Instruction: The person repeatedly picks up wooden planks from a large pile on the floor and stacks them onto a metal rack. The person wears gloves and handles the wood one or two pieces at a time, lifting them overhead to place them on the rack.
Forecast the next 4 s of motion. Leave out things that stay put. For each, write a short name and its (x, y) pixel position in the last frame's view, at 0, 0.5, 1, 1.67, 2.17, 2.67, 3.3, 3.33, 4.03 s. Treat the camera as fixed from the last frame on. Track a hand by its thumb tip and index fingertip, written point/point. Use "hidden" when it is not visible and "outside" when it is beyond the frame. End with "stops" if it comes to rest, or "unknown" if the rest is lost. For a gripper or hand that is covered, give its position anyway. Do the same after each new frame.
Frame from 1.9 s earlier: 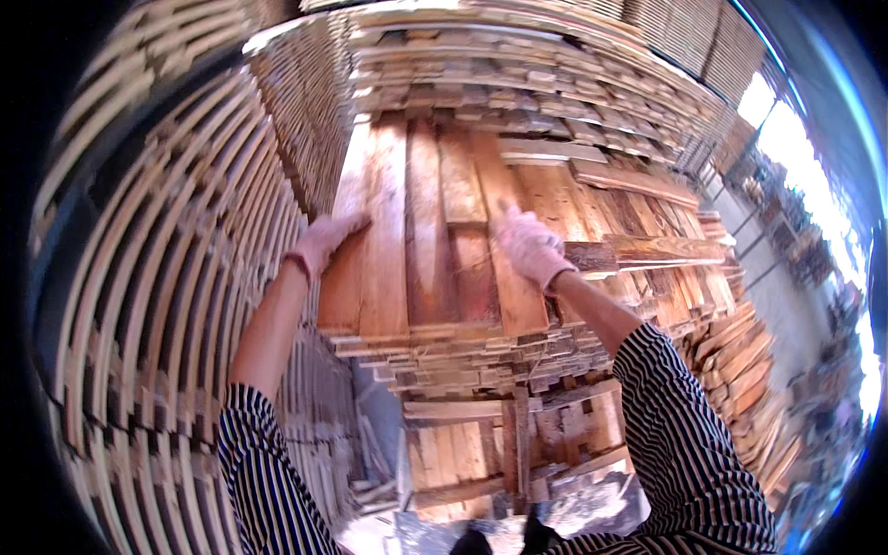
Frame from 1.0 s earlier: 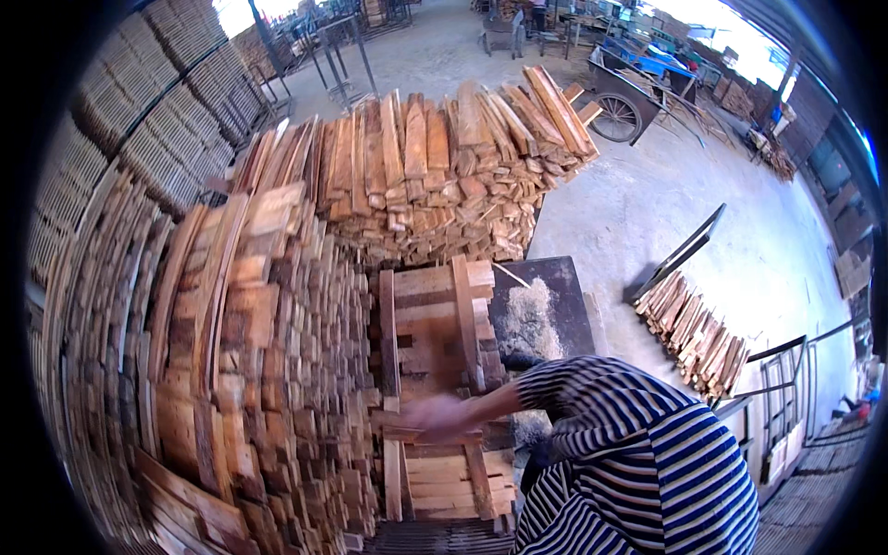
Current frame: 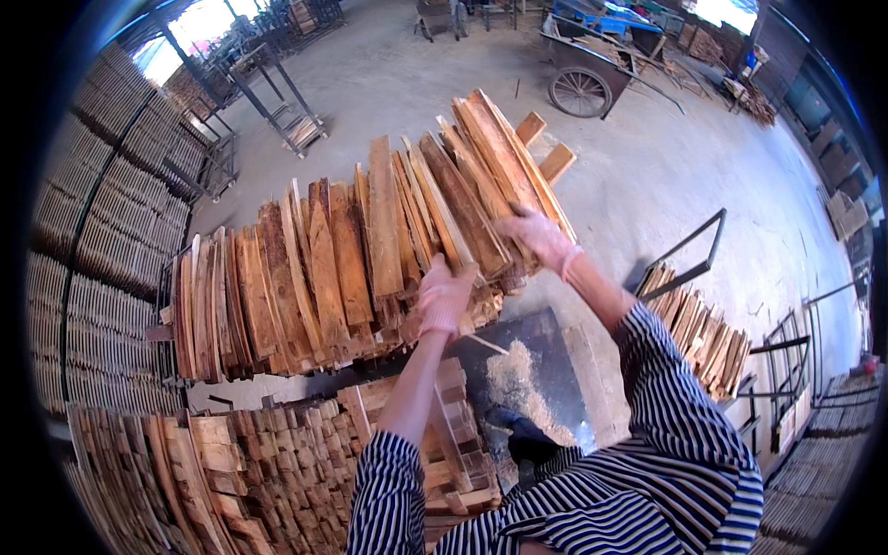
reddish-brown wooden plank: (479, 180) (448, 253) (410, 387) outside outside outside outside stops
pale wooden plank: (437, 205) (426, 246) (401, 366) outside outside outside outside outside outside
long golden wooden plank: hidden (413, 257) (382, 387) outside hidden hidden outside outside outside
left hand: (477, 270)/(448, 267) (448, 319)/(417, 320) (414, 500)/(371, 479) outside outside unknown
right hand: (498, 228)/(503, 208) (468, 293)/(458, 296) (394, 461)/(390, 411) outside outside outside outside outside outside

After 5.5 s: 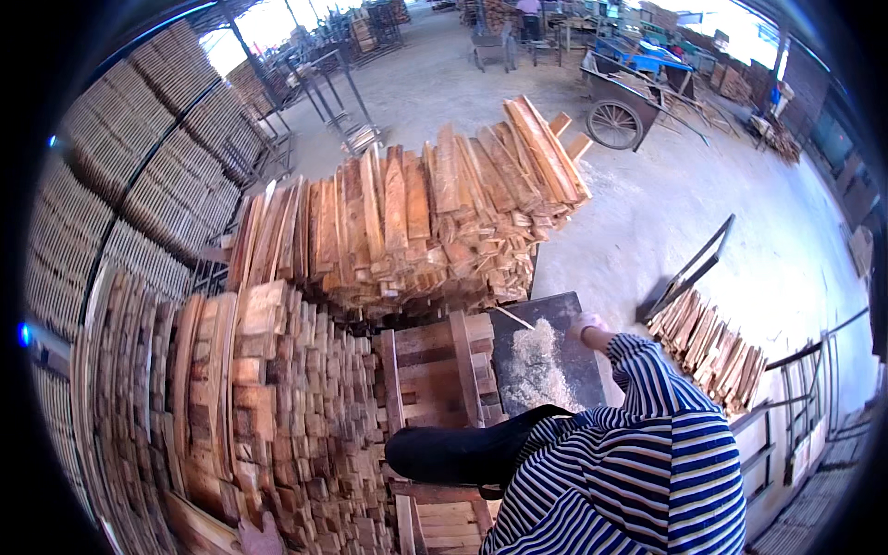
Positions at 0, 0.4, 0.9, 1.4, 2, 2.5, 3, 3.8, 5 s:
long brown wooden plank: (448, 173) (448, 173) (448, 173) (452, 164) (466, 173) (463, 173) (454, 181) (267, 363) (197, 488)
short pale wooden plank: hidden hidden (474, 155) (467, 133) (472, 140) (472, 140) (460, 148) (263, 337) (152, 500)
short wide tan plank: hidden hidden hidden (400, 169) (398, 181) (409, 175) (403, 179) (299, 369) (205, 503)
long bark-edged tan plank: hidden hidden hidden hidden hidden hidden (405, 228) (309, 397) (240, 522)
left hand: (267, 522)/(241, 517) (262, 477)/(238, 472) (445, 210)/(417, 207) (472, 197)/(458, 201) (405, 235)/(383, 232) (426, 231)/(397, 217) (417, 231)/(386, 217) (332, 370)/(326, 370) (207, 506)/(212, 499)
right hand: (567, 333)/(573, 332) (507, 263)/(514, 251) (456, 194)/(477, 188) (469, 181)/(479, 181) (482, 195)/(475, 204) (478, 195)/(473, 202) (474, 212)/(474, 205) (398, 371)/(342, 325) (196, 491)/(178, 468)

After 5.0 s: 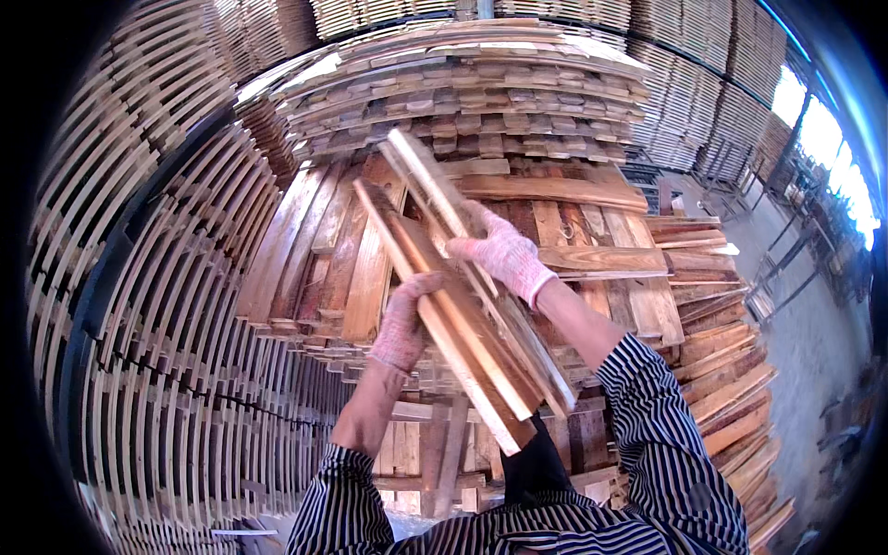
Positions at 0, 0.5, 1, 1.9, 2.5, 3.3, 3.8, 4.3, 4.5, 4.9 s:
long brown wooden plank: (479, 277) (405, 280) (405, 280) (405, 280) (405, 280) (405, 280) (413, 272) (420, 292) (402, 297) (409, 282)
short pale wooden plank: (444, 208) (444, 189) (418, 207) stops
short wide tan plank: (465, 305) (369, 293) (442, 272) (488, 203) (483, 197) (455, 201) (451, 205) (450, 215) (442, 233) (442, 233)
long bark-edged tan plank: (433, 316) (349, 282) (406, 272) (404, 275) (483, 276) (449, 288) stops
left hand: (449, 276)/(454, 269) (332, 232)/(382, 230) (386, 206)/(408, 210) (375, 207)/(423, 218) (441, 302)/(513, 307) (403, 358)/(423, 354) (408, 324)/(425, 328) (412, 301)/(432, 306) (391, 297)/(409, 303) (464, 374)/(476, 384)
right hand: (460, 244)/(479, 205) (445, 197)/(458, 189) (404, 248)/(437, 207) (470, 177)/(492, 166) (454, 195)/(469, 179) (445, 183)/(468, 173) (440, 222)/(461, 205) (437, 257)/(463, 235) (481, 347)/(520, 316) (657, 452)/(675, 460)

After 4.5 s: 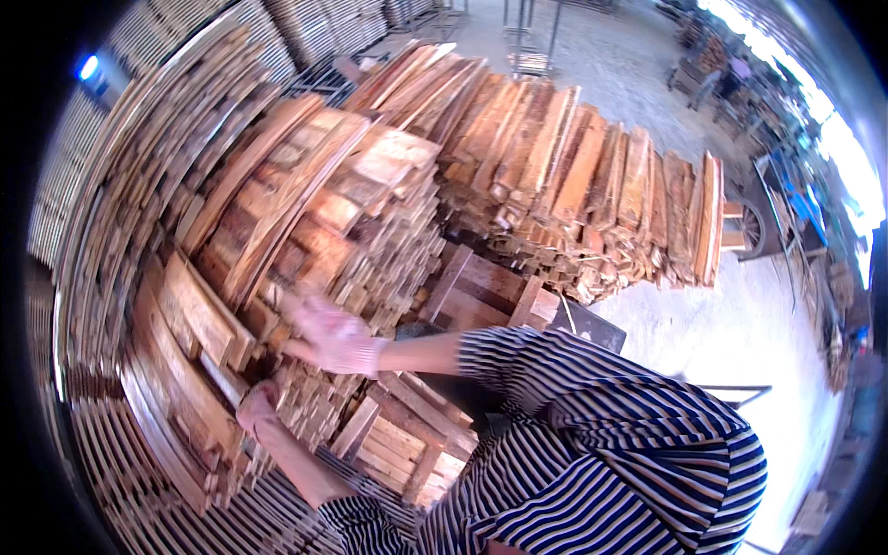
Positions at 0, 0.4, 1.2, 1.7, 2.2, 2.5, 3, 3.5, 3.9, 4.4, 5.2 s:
orange wooden plank: hidden hidden (598, 150) (593, 167) (444, 168) (274, 263) (222, 272) (199, 275) hidden hidden hidden
light cream wooden plank: hidden hidden (560, 126) (580, 170) (436, 191) (267, 287) (213, 384) (220, 251) (217, 287) (206, 272) (206, 272)
dark bark-covered plank: hidden hidden (547, 127) (564, 191) (443, 231) (293, 319) (234, 408) (223, 375) (244, 408) (229, 358) (242, 245)
left hand: (233, 380)/(249, 366) (331, 363)/(348, 358) (544, 181)/(526, 163) (567, 196)/(573, 210) (474, 201)/(482, 199) (252, 270)/(275, 259) (183, 376)/(201, 352) (155, 354)/(189, 333) (160, 405)/(190, 376) (147, 355)/(181, 326) (217, 276)/(196, 270)
right hand: (293, 344)/(292, 288) (538, 240)/(562, 229) (575, 195)/(596, 200) (576, 214)/(568, 219) (520, 322)/(520, 236) (308, 278)/(296, 216) (214, 271)/(223, 249) (200, 275)/(203, 231) (212, 293)/(211, 275) (205, 346)/(187, 292) (214, 238)/(219, 217)

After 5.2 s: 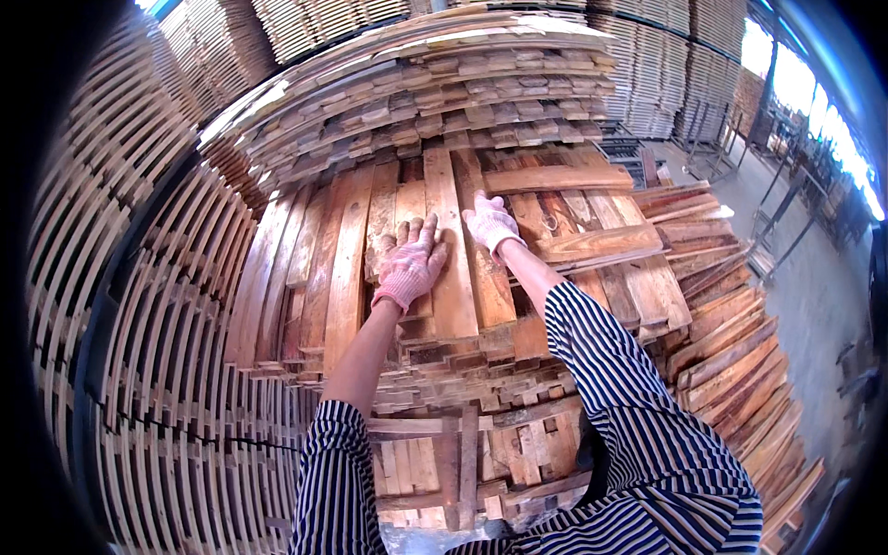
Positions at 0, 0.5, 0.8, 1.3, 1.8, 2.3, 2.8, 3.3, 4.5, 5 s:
dark bark-covered plank: (481, 239) (465, 225) (465, 225) (465, 225) (465, 225) (465, 225) (465, 225) (465, 225) hidden hidden
dark reddish wooden plank: hidden hidden (736, 352) (736, 352) (754, 378) (783, 377) (791, 309) (630, 189) (517, 195) (515, 191)
rough tan wooden plank: hidden hidden hidden (729, 334) (708, 342) (769, 318) (787, 285) (616, 163) (459, 211) (549, 183)
left hand: (448, 246)/(430, 220) (420, 243)/(418, 220) (595, 344)/(620, 313) (691, 385)/(674, 372) (670, 382)/(666, 384) (733, 353)/(717, 363) (757, 359)/(743, 322) (618, 191)/(621, 215) (432, 183)/(467, 200) (508, 208)/(497, 185)
right hand: (465, 211)/(481, 198) (597, 362)/(623, 333) (701, 417)/(717, 415) (707, 391)/(733, 403) (715, 410)/(727, 412) (765, 392)/(764, 398) (751, 336)/(745, 332) (636, 246)/(662, 227) (499, 204)/(514, 189) (532, 201)/(544, 187)

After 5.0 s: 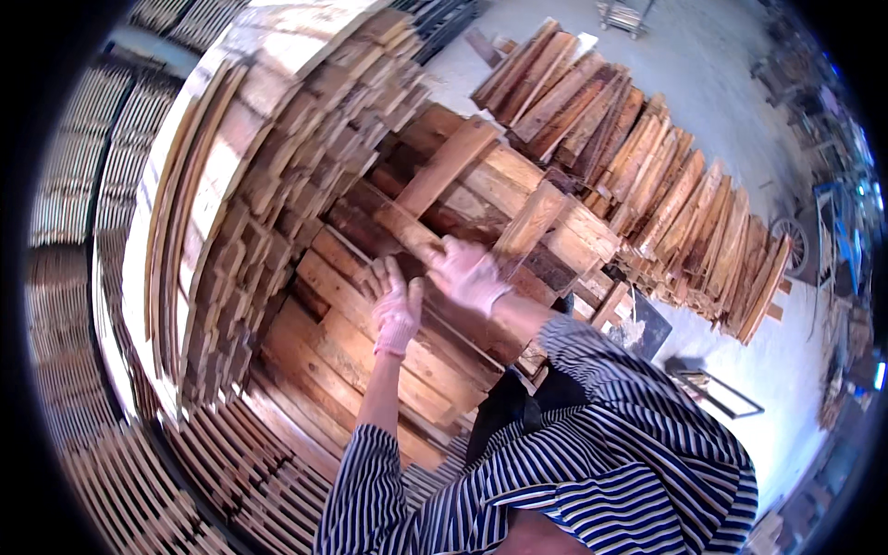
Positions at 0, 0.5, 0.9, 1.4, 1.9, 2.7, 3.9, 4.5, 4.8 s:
rough tan wooden plank: (447, 271) (457, 259) (458, 258) (464, 283) (464, 283) hidden hidden hidden hidden
bundle of wooden planks: hidden hidden hidden hidden (659, 168) (667, 187) (613, 82) (382, 144) (464, 300)
left hand: (416, 280)/(384, 258) (492, 261)/(478, 254) (479, 269)/(473, 261) (464, 177)/(432, 144) (482, 166)/(459, 128) (615, 224)/(597, 203) (624, 119)/(605, 116) (442, 233)/(437, 223) (434, 322)/(443, 300)
right hand: (434, 270)/(429, 241) (526, 225)/(505, 212) (549, 254)/(535, 244) (536, 255)/(524, 248) (560, 255)/(547, 231) (661, 230)/(672, 228) (630, 245)/(647, 182) (495, 246)/(472, 169) (504, 308)/(496, 251)

